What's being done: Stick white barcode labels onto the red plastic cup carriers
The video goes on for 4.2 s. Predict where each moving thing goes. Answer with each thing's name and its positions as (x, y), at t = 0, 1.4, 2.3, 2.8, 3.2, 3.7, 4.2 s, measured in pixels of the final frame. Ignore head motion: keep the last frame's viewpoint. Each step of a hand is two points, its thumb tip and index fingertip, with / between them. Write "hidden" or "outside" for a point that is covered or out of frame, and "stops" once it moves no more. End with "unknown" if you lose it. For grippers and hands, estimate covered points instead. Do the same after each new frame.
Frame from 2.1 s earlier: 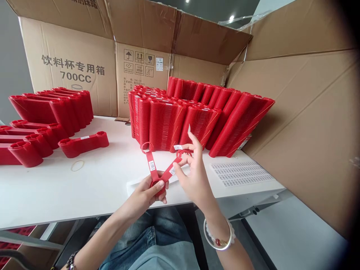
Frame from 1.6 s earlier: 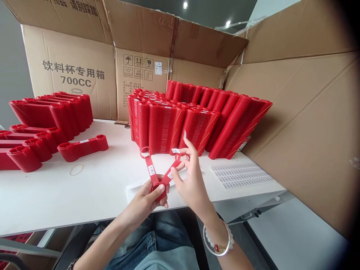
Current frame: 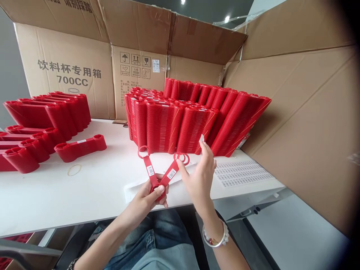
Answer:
small bunch of red plastic cup carriers: (159, 180) (155, 178) (151, 177) (151, 178) (152, 176) (154, 176) (155, 178)
white barcode label: (202, 139) (203, 129) (178, 138) (178, 138) (175, 141) (191, 134) (207, 130)
white barcode label: hidden (183, 155) (165, 173) (165, 173) (166, 173) (168, 174) (169, 175)
left hand: (165, 183)/(167, 184) (163, 188)/(164, 194) (160, 182)/(163, 187) (160, 182)/(162, 188) (160, 183)/(163, 187) (162, 184)/(163, 191) (162, 187)/(164, 194)
right hand: (178, 159)/(198, 140) (185, 165)/(201, 138) (171, 167)/(178, 142) (172, 167)/(178, 143) (173, 166)/(174, 145) (171, 161)/(186, 137) (181, 159)/(203, 136)

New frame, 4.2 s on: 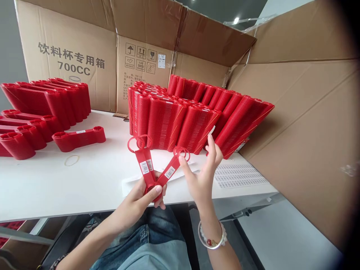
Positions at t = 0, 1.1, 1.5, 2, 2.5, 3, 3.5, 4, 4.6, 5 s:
small bunch of red plastic cup carriers: (155, 174) (160, 183) (155, 174) (154, 173) (154, 173) (150, 172) (148, 170) (153, 172) (164, 198) (160, 182)
white barcode label: (212, 130) (223, 120) (171, 170) (169, 174) (169, 174) hidden hidden hidden hidden hidden
left hand: (162, 184)/(163, 190) (169, 201)/(169, 205) (164, 185)/(164, 194) (163, 183)/(164, 189) (163, 184)/(163, 189) (160, 186)/(160, 191) (159, 182)/(159, 188) (161, 189)/(161, 194) (155, 223)/(165, 229) (162, 191)/(159, 192)
right hand: (183, 157)/(207, 136) (192, 159)/(220, 131) (178, 165)/(177, 170) (173, 166)/(174, 172) (173, 166)/(174, 171) (164, 168)/(168, 168) (163, 160)/(164, 164) (161, 168)/(170, 146) (182, 152)/(168, 158) (170, 158)/(162, 166)

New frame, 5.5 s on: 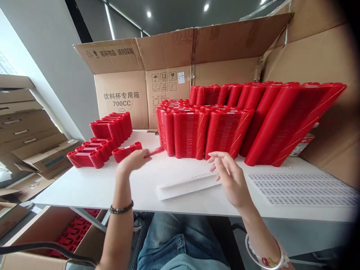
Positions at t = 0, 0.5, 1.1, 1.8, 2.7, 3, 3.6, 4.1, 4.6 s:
small bunch of red plastic cup carriers: (151, 153) (125, 143) (127, 144) (126, 145) hidden hidden hidden hidden hidden
stack of red plastic cup carriers: (127, 151) (127, 151) (127, 151) (127, 151) (127, 151) (127, 151) (127, 151) (127, 151) (128, 159)
yellow rubber band: (124, 168) (124, 168) (124, 168) (124, 168) (122, 173) (145, 194) (143, 195) (166, 202) (169, 212)
left hand: (151, 157)/(148, 161) (128, 144)/(125, 144) (130, 148)/(127, 146) (124, 149)/(122, 144) (128, 172)/(128, 176) (150, 190)/(148, 195) (152, 191)/(149, 197) (120, 148)/(119, 148) unknown
right hand: (213, 157)/(207, 157) (208, 172)/(205, 173) (208, 180)/(205, 181) (208, 183)/(206, 183) (187, 193)/(186, 190) (147, 203)/(150, 189) (158, 195)/(154, 198) (161, 222)/(165, 188) (162, 230)/(168, 191)

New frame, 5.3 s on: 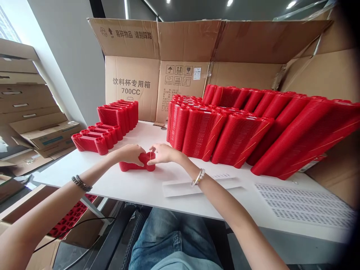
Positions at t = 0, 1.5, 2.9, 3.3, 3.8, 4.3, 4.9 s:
stack of red plastic cup carriers: (138, 163) (146, 163) (170, 178) (183, 189) (197, 177) (197, 169) (195, 174)
yellow rubber band: (151, 155) (159, 162) (184, 160) (202, 166) (216, 161) (217, 153) (214, 157)
left hand: (144, 165)/(139, 162) (150, 167)/(151, 163) (167, 162)/(187, 184) (166, 166)/(207, 198) (173, 165)/(200, 183) (174, 171)/(194, 173) (174, 177)/(191, 176)
right hand: (148, 166)/(150, 154) (162, 172)/(159, 164) (187, 174)/(185, 169) (207, 175)/(201, 161) (219, 171)/(219, 156) (205, 167)/(202, 169) (203, 170)/(201, 171)

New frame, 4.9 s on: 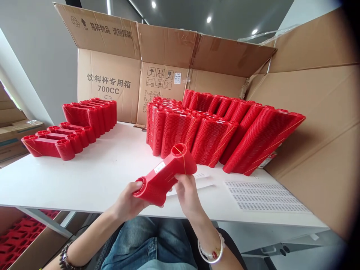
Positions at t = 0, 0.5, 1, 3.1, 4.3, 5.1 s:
stack of red plastic cup carriers: (165, 175) (166, 179) (183, 162) hidden (200, 109) (213, 105)
yellow rubber band: (183, 158) (184, 168) (204, 160) hidden hidden hidden
left hand: (143, 180)/(161, 178) (142, 166)/(171, 182) (173, 191)/(155, 142) unknown
right hand: (173, 172)/(172, 173) (179, 160)/(176, 141) (203, 146)/(202, 136) (299, 113)/(342, 51) (198, 132)/(212, 102) (229, 116)/(241, 84)

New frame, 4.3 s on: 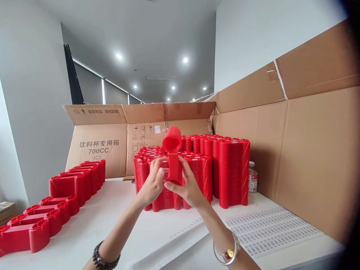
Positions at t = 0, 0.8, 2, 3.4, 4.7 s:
stack of red plastic cup carriers: (173, 156) (185, 148) (177, 143) stops
left hand: (159, 162)/(167, 159) (173, 153)/(181, 134) (161, 146)/(166, 136) (163, 150)/(171, 139) unknown
right hand: (165, 182)/(173, 155) (196, 157)/(194, 135) (183, 145)/(183, 138) (185, 145)/(183, 140) unknown

